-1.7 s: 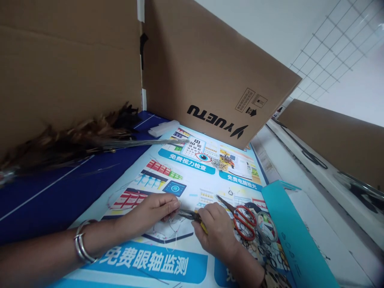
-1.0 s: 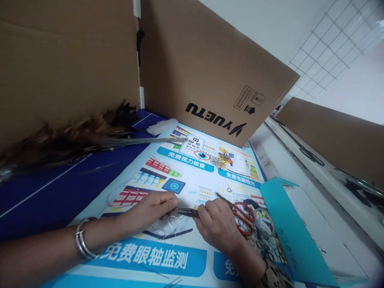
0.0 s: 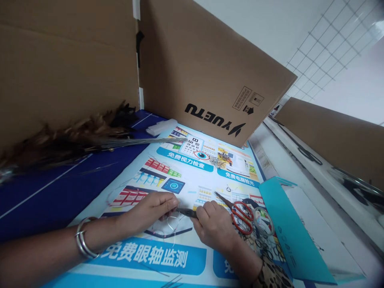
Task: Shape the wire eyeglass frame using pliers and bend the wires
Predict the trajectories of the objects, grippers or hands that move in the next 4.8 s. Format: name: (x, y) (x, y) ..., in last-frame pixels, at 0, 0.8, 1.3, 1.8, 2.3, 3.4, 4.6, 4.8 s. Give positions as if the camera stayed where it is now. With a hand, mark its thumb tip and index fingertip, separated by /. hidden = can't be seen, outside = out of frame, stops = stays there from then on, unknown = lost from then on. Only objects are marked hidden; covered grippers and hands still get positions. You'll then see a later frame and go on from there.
yellow-handled pliers: (191, 213) (197, 201) (203, 199) (193, 206) (199, 200) (197, 198) (199, 196) (204, 192)
wire eyeglass frame with attached wires: (170, 221) (178, 203) (175, 201) (173, 201) (176, 203) (181, 203) (184, 200) (188, 195)
left hand: (180, 200)/(169, 216) (175, 191)/(173, 197) (173, 188)/(170, 192) (176, 187)/(171, 192) (175, 191)/(170, 194) (175, 198)/(179, 194) (178, 191)/(181, 194) (183, 184)/(184, 189)
right hand: (193, 218)/(199, 218) (197, 207)/(199, 205) (202, 204)/(202, 199) (193, 212)/(193, 205) (198, 204)/(199, 198) (197, 203)/(196, 196) (200, 200)/(198, 200) (204, 196)/(202, 199)

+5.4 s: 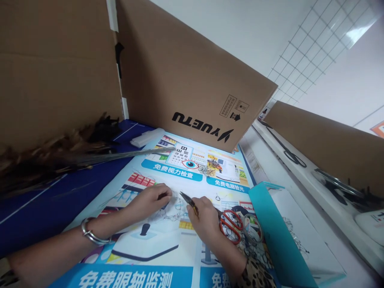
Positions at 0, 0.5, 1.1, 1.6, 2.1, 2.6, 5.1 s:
wire eyeglass frame with attached wires: (174, 207) (174, 206) (173, 209) (170, 190) (180, 175) (179, 179) (172, 182)
left hand: (170, 196)/(169, 201) (170, 196)/(169, 201) (170, 196)/(169, 201) (166, 178)/(164, 181) (181, 162)/(180, 163) (180, 167)/(178, 167) (106, 209)/(110, 214)

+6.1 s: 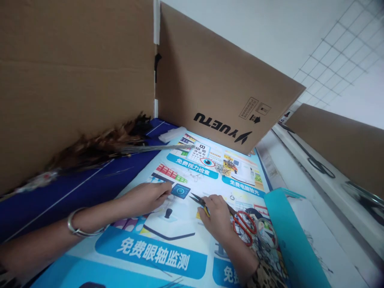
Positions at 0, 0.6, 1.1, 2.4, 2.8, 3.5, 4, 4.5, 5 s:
yellow-handled pliers: (202, 202) (221, 191) (217, 192) (199, 206) stops
round wire eyeglass frame: (167, 202) (178, 208) stops
left hand: (166, 193)/(166, 197) (178, 203)/(182, 197) (178, 214)/(187, 202) (179, 213)/(190, 209) (181, 218)/(190, 210) (181, 217)/(189, 211) (180, 217)/(189, 211) (179, 217)/(188, 211) (179, 217)/(187, 208)
right hand: (201, 207)/(202, 200) (220, 197)/(216, 193) (216, 198)/(213, 195) (197, 213)/(199, 204) stops

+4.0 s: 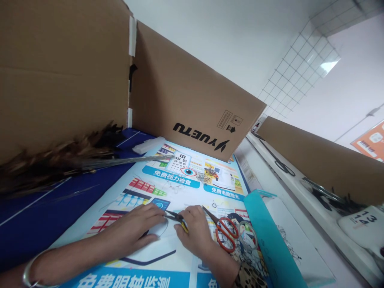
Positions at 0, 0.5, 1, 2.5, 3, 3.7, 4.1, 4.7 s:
left hand: (158, 234)/(169, 225) (157, 235)/(167, 226) (156, 234)/(166, 222) (150, 240)/(162, 222) (150, 240)/(161, 223) (152, 231)/(159, 219) (152, 229)/(160, 220) (152, 230)/(163, 217)

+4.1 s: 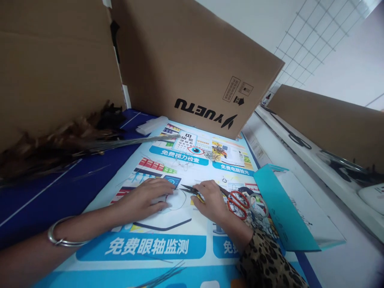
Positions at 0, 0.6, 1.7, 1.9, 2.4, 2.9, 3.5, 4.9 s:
left hand: (168, 201)/(174, 194) (168, 203)/(177, 191) (168, 204)/(177, 199) (169, 204)/(176, 199) (170, 204)/(171, 205) (162, 204)/(169, 208) (161, 205)/(169, 210) unknown
right hand: (194, 197)/(193, 188) (195, 195)/(194, 187) (192, 197)/(193, 189) (193, 197)/(193, 189) (194, 199)/(192, 190) (194, 202)/(191, 196) (194, 203)/(192, 196) (196, 197)/(194, 189)

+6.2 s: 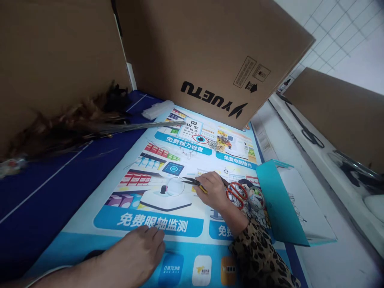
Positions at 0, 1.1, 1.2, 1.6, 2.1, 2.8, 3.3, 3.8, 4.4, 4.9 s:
bunch of short thin wires: hidden (169, 206) (171, 207) (175, 207) (174, 210) (175, 206) (177, 206) (178, 207) (177, 213) (167, 207)
left hand: (151, 250)/(155, 253) (167, 202)/(174, 205) (168, 205)/(174, 210) (169, 208)/(173, 213) (168, 210)/(176, 210) (171, 209)/(170, 216) (173, 213)/(167, 223) (174, 213)/(170, 222) (173, 218)/(167, 224) (164, 213)/(161, 219)
right hand: (197, 186)/(195, 179) (200, 182)/(200, 175) (200, 182)/(200, 175) (199, 182)/(199, 174) (198, 185)/(195, 181) (187, 205)/(182, 208) (186, 205)/(182, 204) (190, 201)/(188, 206) (201, 194)/(201, 201) (200, 189)/(200, 196)

